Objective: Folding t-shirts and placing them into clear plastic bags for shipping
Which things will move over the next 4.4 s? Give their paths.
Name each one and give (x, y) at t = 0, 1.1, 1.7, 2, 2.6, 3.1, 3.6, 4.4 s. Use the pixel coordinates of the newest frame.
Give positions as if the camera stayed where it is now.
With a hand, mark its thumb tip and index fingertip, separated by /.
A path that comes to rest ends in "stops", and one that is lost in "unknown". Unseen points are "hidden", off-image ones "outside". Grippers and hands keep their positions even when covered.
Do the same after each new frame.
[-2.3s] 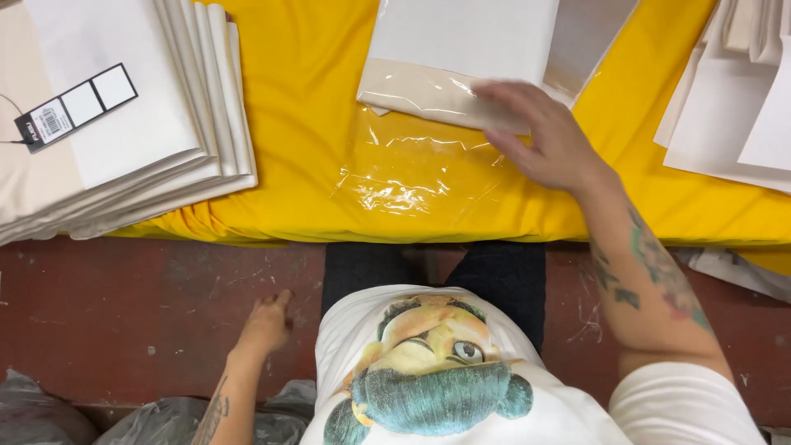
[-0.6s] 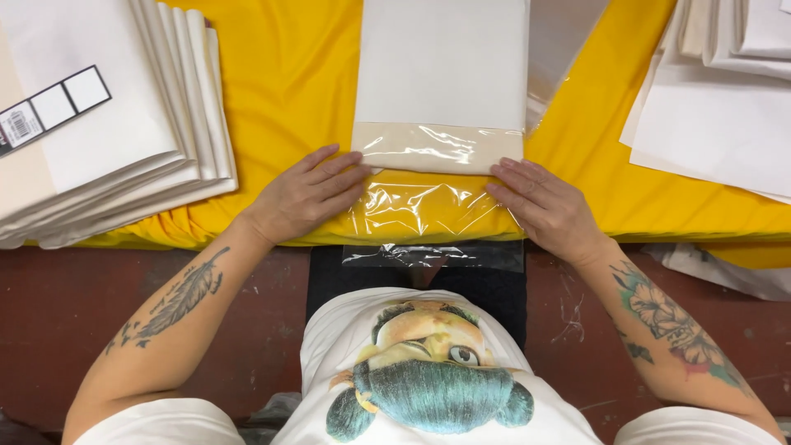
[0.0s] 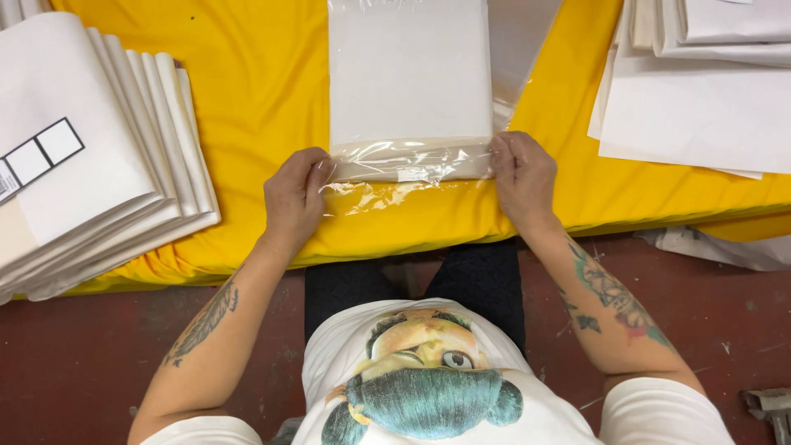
folded cream t-shirt in clear plastic bag: (410, 87) (411, 88) (412, 80) (415, 78) (418, 70) stops
left hand: (320, 160)/(328, 159) (350, 145)/(351, 151) (356, 152)/(336, 170) (436, 193)/(441, 171) (433, 146)/(449, 123) (451, 148)/(445, 110) (430, 127)/(416, 88) (376, 109)/(366, 84)
right hand: (502, 138)/(491, 149) (515, 125)/(507, 135) (507, 105)/(503, 121) (507, 105)/(504, 119) (509, 102)/(505, 115) (509, 101)/(504, 116) (510, 99)/(510, 114) (480, 73)/(501, 79)

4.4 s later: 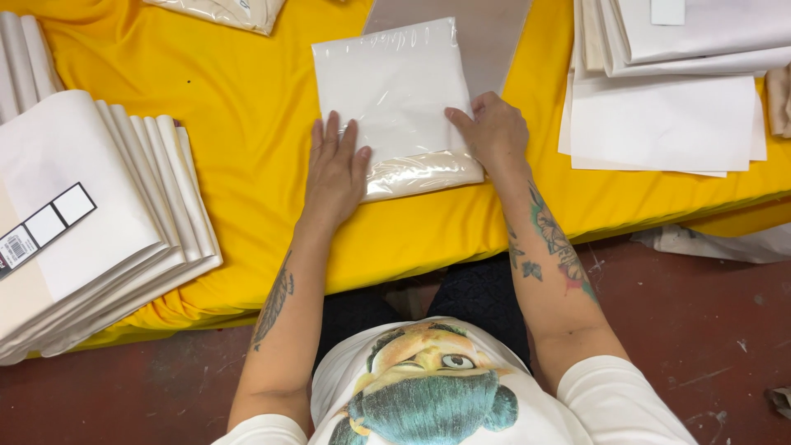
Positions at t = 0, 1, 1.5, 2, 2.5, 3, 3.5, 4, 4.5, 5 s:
folded cream t-shirt in clear plastic bag: (395, 109) (367, 129) (368, 136) stops
left hand: (363, 148)/(352, 126) (356, 226)/(328, 182) (330, 158)/(328, 154) (322, 160)/(322, 164) (325, 172)/(323, 177) (332, 172)/(325, 176) (338, 163)/(335, 167) (312, 154)/(316, 139) (298, 164)/(308, 145) (298, 159)/(304, 147)
right hand: (456, 106)/(476, 110) (446, 121)/(449, 127) (328, 192)/(345, 147) (332, 195)/(345, 147) (332, 197)/(345, 148) (332, 199)/(343, 147) (332, 201)/(344, 146) (333, 201)/(340, 143) (334, 201)/(338, 146) (333, 199)/(343, 154)

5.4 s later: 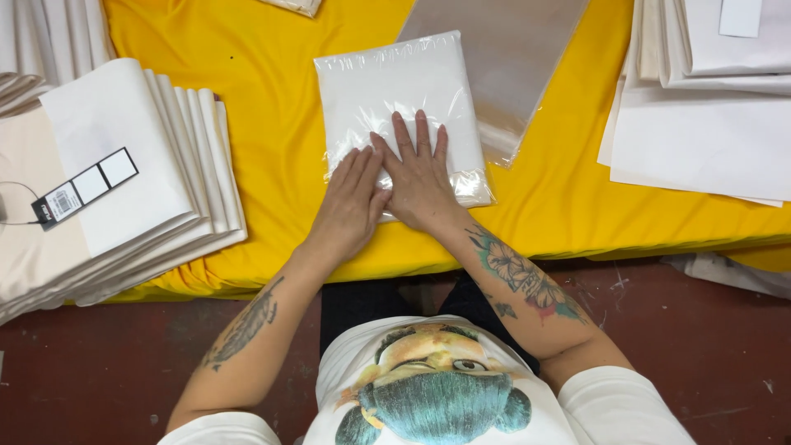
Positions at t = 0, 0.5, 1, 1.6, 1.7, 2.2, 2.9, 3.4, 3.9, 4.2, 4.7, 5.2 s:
folded cream t-shirt in clear plastic bag: (402, 126) (402, 132) (322, 75) outside outside outside outside outside hidden hidden hidden hidden
folded cream t-shirt with white paper and black tag: (69, 176) (69, 176) (69, 176) (69, 176) (69, 176) (69, 176) (70, 192) (195, 215) (393, 227) (393, 231) (388, 235) (388, 235)
clear plastic bag: (507, 59) (507, 59) (507, 59) (507, 59) (507, 59) (507, 59) (507, 59) (507, 59) (507, 59) (493, 50) (502, 43) (518, 32)
left hand: (390, 186)/(383, 154) (365, 200)/(335, 166) (310, 186)/(296, 156) outside (404, 14)/outside outside outside (117, 296)/(102, 293) (375, 363)/(371, 361) (341, 183)/(334, 168) (393, 108)/(390, 104) (462, 35)/(453, 48)
right hand: (359, 183)/(373, 139) (453, 131)/(489, 93) (427, 33)/(419, 16) (408, 77)/(425, 40) (408, 82)/(423, 46) (319, 130)/(311, 119) (150, 160)/(160, 162) (273, 170)/(278, 141) (438, 159)/(441, 132) (452, 118)/(460, 96) (463, 71)/(452, 79) (495, 36)/(494, 53)

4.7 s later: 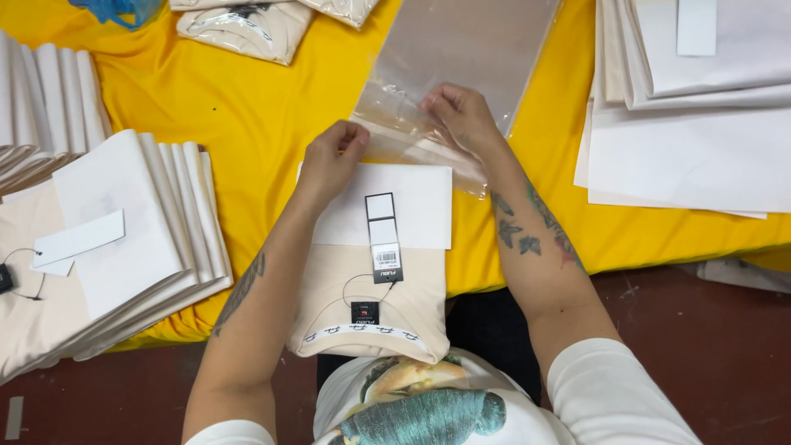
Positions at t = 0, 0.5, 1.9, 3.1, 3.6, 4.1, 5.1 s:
clear plastic bag: (451, 77) (444, 77) (377, 81) (387, 88) (388, 96) (388, 100) (366, 108)
left hand: (364, 139)/(362, 135) (425, 65)/(419, 78) (299, 159)/(297, 163) (397, 168)/(406, 162) (393, 200)/(410, 188) (384, 214)/(394, 197) (275, 187)/(282, 183)
right hand: (432, 97)/(423, 106) (455, 66)/(456, 81) (398, 175)/(379, 158) (427, 185)/(453, 160) (414, 181)/(428, 165) (419, 182)/(422, 173) (393, 203)/(409, 170)

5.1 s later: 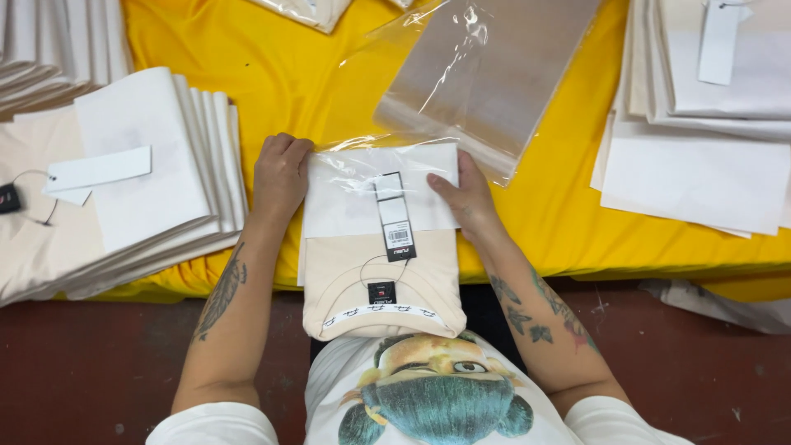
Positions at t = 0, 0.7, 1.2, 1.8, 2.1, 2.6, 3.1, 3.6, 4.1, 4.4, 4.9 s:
folded cream t-shirt with white paper and black tag: (382, 237) (382, 238) (382, 235) (382, 235) (382, 235) (384, 231) (383, 231) (387, 227) (387, 227) (388, 227) (385, 220)
clear plastic bag: (402, 87) (386, 104) (381, 116) (383, 126) (383, 131) (384, 132) (384, 132) (384, 132) (388, 125) (390, 134) (384, 206)
left hand: (303, 148)/(309, 145) (295, 173)/(304, 175) (309, 205)/(315, 204) (303, 221)/(292, 198) (302, 234)/(290, 204) (321, 297)/(307, 283) (314, 284)/(316, 277) (300, 274)/(278, 266) (315, 211)/(318, 209) (347, 210)/(347, 205) (326, 322)/(306, 308)
right hand: (424, 177)/(440, 149) (423, 171)/(454, 134) (457, 184)/(454, 185) (450, 220)/(474, 177) (448, 222)/(463, 180) (477, 230)/(475, 207) (450, 243)/(443, 242) (476, 225)/(482, 205) (466, 199)/(464, 195) (461, 198)/(456, 190) (456, 306)/(458, 302)

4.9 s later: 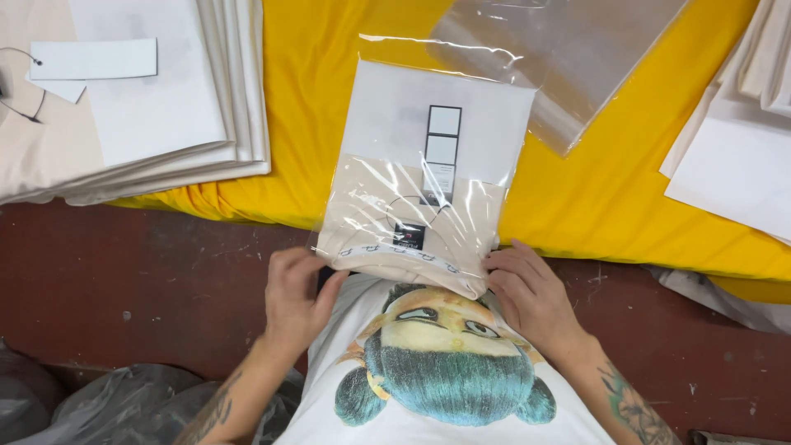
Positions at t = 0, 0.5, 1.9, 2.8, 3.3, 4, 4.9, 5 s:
folded cream t-shirt with white paper and black tag: (423, 176) (429, 161) outside (459, 75) (452, 67) (453, 70) (460, 58) (460, 58)
clear plastic bag: (426, 161) (429, 162) (465, 30) (441, 101) (437, 95) (438, 94) (450, 96) (451, 96)
left hand: (342, 275)/(324, 259) (406, 265)/(408, 237) (445, 144)/(467, 127) (379, 190)/(394, 162) (373, 198)/(385, 203) (375, 145)/(372, 122) (418, 223)/(421, 207) (416, 225)/(420, 211)
right hand: (485, 283)/(488, 278) (458, 246)/(458, 246) (423, 262)/(422, 252) (458, 210)/(467, 186) (437, 177)/(432, 168) (431, 189)/(433, 141) (479, 219)/(488, 195) (461, 189)/(467, 155)

